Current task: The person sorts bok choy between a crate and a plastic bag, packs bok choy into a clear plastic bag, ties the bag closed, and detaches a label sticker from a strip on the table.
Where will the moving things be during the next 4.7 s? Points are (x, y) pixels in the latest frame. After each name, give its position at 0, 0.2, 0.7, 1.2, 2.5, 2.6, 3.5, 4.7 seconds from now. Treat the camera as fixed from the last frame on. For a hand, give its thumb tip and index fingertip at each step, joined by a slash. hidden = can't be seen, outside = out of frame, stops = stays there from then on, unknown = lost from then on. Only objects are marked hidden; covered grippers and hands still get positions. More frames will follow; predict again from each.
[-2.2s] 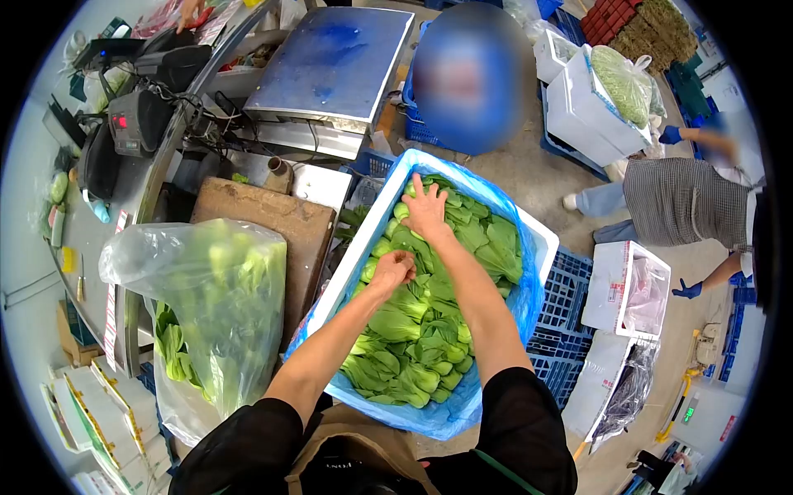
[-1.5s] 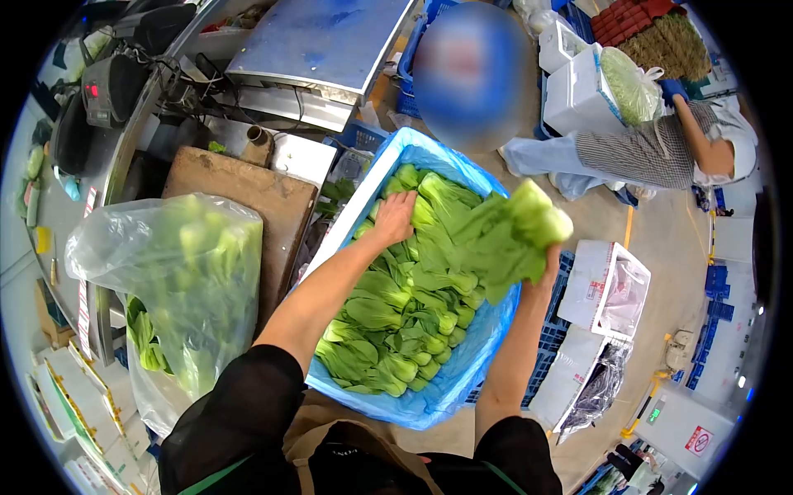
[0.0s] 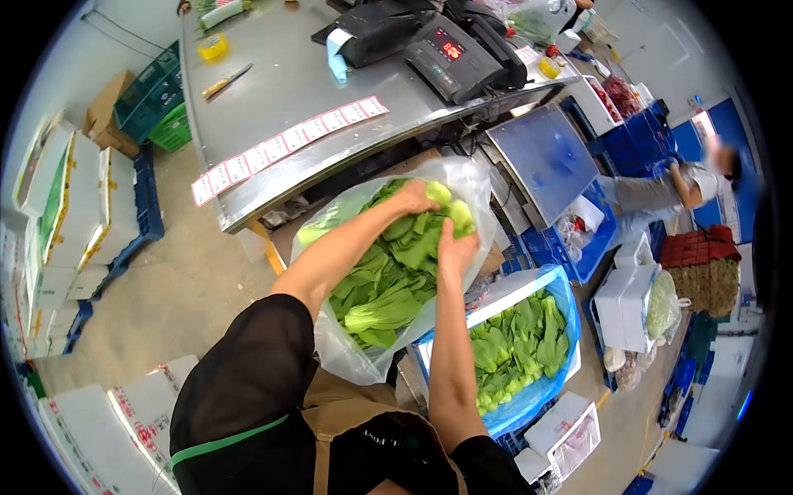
bunch of bok choy: (440, 230) (427, 220) hidden hidden hidden hidden hidden hidden
bunch of bok choy: hidden hidden (539, 321) (539, 321) (543, 354) (539, 337) (439, 269) (451, 274)
left hand: (438, 212)/(426, 192) (417, 194)/(412, 183) (398, 203)/(390, 197) (563, 350)/(557, 344) (561, 362)/(568, 347) (560, 359)/(572, 334) (425, 278)/(433, 255) (448, 275)/(450, 258)
right hand: (448, 220)/(472, 223) (411, 217)/(440, 203) (417, 248)/(419, 233) (545, 313)/(558, 307) (553, 375)/(550, 361) (558, 367)/(553, 350) (466, 278)/(489, 270) (502, 356)/(524, 347)

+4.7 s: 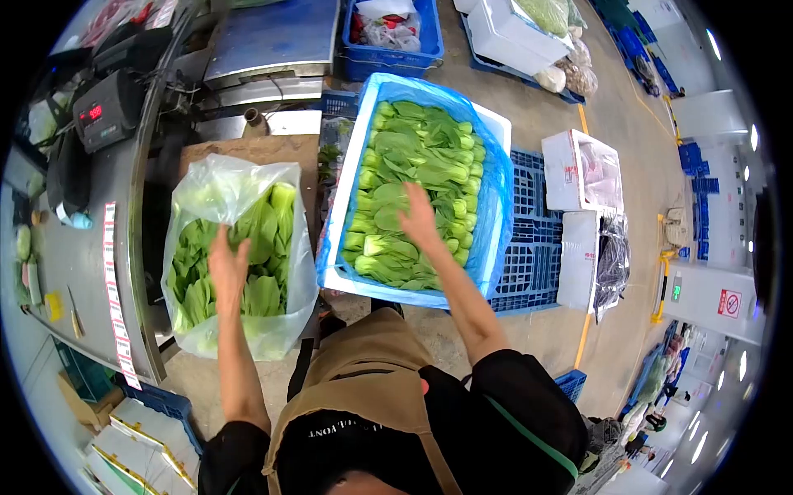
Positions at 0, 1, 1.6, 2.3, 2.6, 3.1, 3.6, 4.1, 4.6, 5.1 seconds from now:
clear plastic bag: (239, 254) (239, 254) (239, 254) (239, 254) (239, 254) (217, 294) (207, 285) (236, 257) stops
bunch of bok choy: hidden (456, 208) (454, 206) (466, 198) (459, 209) (182, 298) (206, 280) (230, 264) stops
left hand: (243, 240)/(228, 228) (390, 245)/(394, 228) (427, 237)/(421, 229) (408, 246)/(403, 236) (330, 273)/(323, 258) (248, 371)/(237, 381) (222, 361)/(220, 359) (229, 266)/(202, 263) stops
right hand: (397, 212)/(407, 182) (455, 227)/(453, 202) (446, 222)/(448, 202) (472, 206)/(475, 189) (480, 216)/(478, 196) (199, 318)/(153, 308) (236, 314)/(204, 318) (329, 259)/(313, 245) (436, 166)/(438, 120) (434, 154)/(436, 137)

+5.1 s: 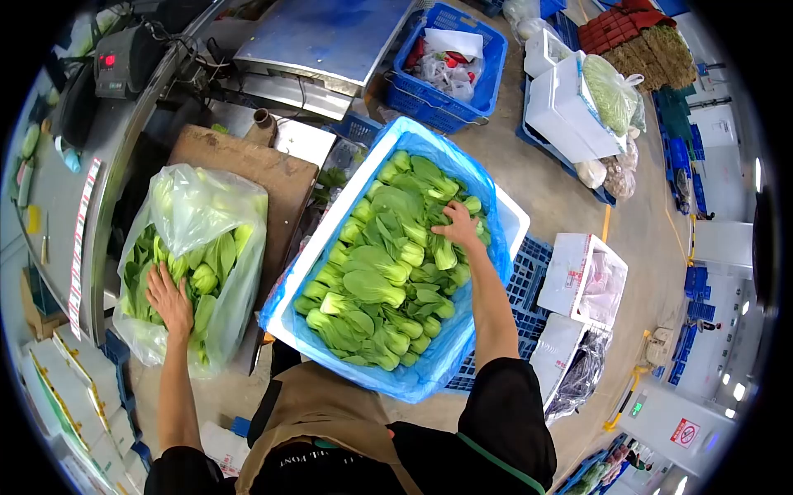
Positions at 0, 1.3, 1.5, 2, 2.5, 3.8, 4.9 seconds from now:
clear plastic bag: (192, 266) (168, 282) (170, 279) (184, 275) (191, 269) (191, 269) (168, 311)
bunch of bok choy: (451, 235) (155, 232) (175, 225) (158, 253) (159, 252) (159, 252) hidden
bunch of bok choy: hidden hidden hidden hidden (383, 229) (381, 258) (176, 360)
left hand: (179, 280)/(160, 263) (88, 238)/(90, 235) (93, 242)/(97, 243) (113, 252)/(115, 245) (136, 253)/(130, 240) (378, 267)/(378, 260) (143, 438)/(136, 417)
right hand: (434, 230)/(444, 211) (124, 271)/(112, 263) (144, 272)/(135, 256) (142, 271)/(140, 263) (322, 237)/(334, 205) (382, 261)/(374, 244) (154, 334)/(157, 322)

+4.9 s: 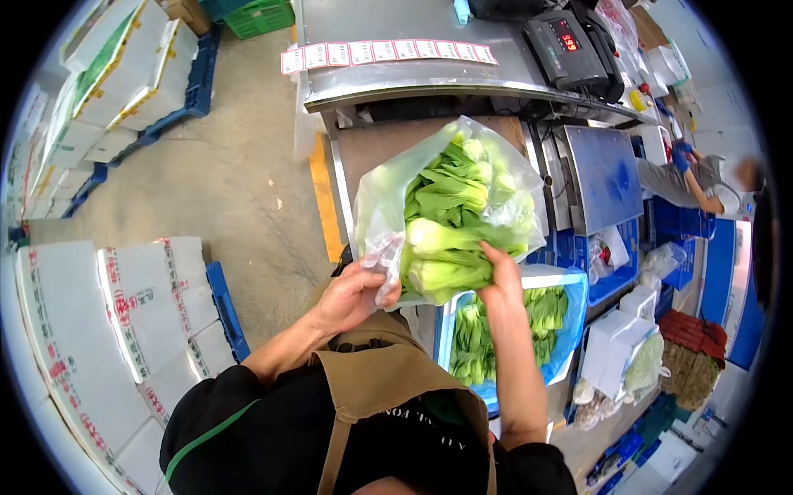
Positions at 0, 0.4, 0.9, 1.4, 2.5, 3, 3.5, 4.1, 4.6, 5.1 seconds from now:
clear plastic bag: (444, 210) (436, 207) (442, 205) (453, 211) (428, 186) (448, 196) stops
bunch of bok choy: (449, 257) (429, 227) (435, 217) stops
left hand: (379, 279)/(398, 255) (360, 257)/(379, 238) (369, 253)/(382, 241) (393, 244)/(405, 229) (404, 199)/(392, 178) (509, 348)/(516, 341) (479, 327)/(482, 320) (493, 317)/(484, 308) (494, 322)/(495, 311) (510, 306)/(511, 303)
right hand: (487, 239)/(482, 230) (440, 214)/(449, 208) (395, 224)/(402, 193) (575, 192)/(569, 194) (497, 328)/(520, 315) (453, 344)/(484, 322) (470, 336)/(488, 320) (489, 332)/(484, 330) (489, 337)/(487, 330) (487, 339)/(485, 335)

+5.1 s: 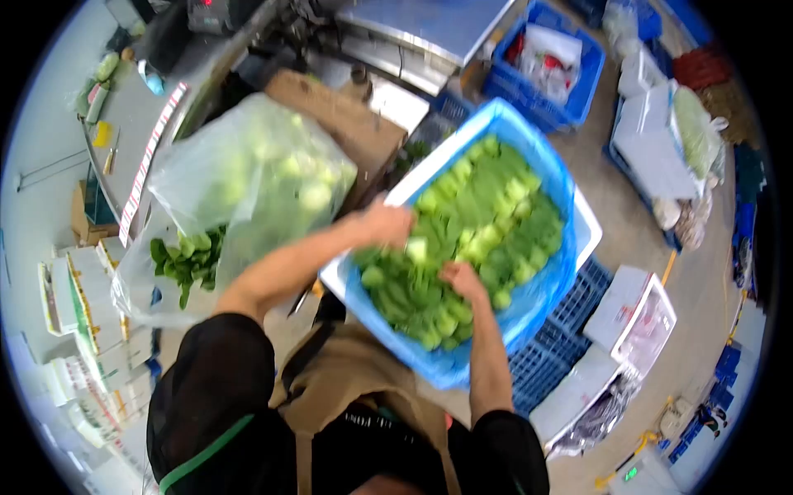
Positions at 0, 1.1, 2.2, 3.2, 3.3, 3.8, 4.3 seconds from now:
bunch of bok choy: (434, 291) (415, 301) (118, 313) (172, 244) (177, 253) stops
single bok choy head: hidden hidden hidden hidden (338, 209) (378, 179) (170, 153)
left hand: (394, 235)/(399, 228) (343, 278)/(346, 262) (142, 267)/(151, 250) (191, 230)/(173, 206) (220, 215)/(201, 190) (185, 203)/(171, 183) (162, 84)/(174, 71)
right hand: (441, 275)/(439, 272) (417, 302)/(406, 281) (125, 281)/(125, 254) (231, 258)/(204, 225) (312, 220)/(310, 174) (368, 186)/(394, 163) (191, 167)/(170, 160)

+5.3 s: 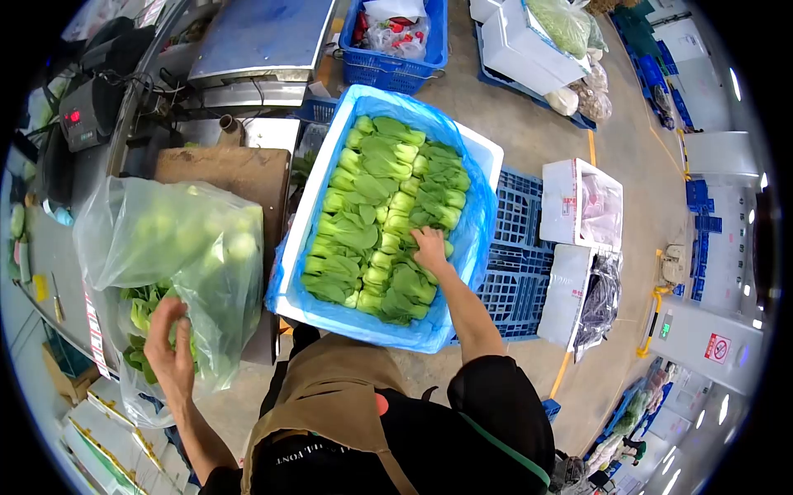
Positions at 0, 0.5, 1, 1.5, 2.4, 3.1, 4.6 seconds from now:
clear plastic bag: (174, 285) (174, 285) (174, 285) (174, 285) (160, 309) (171, 288) (158, 301)
bunch of bok choy: (434, 223) (434, 223) (434, 223) (441, 207) (234, 337) (161, 257) (163, 259)
left hand: (183, 320)/(176, 303) (251, 329)/(248, 317) (262, 346)/(256, 331) (261, 353)/(257, 338) (84, 314)/(111, 297) (67, 224)/(70, 213) (157, 236)/(148, 219)
right hand: (415, 253)/(413, 229) (418, 231)/(420, 190) (421, 231)/(423, 202) (444, 231)/(449, 220) (198, 304)/(189, 280) (148, 273)/(130, 271) (97, 255)/(77, 220)

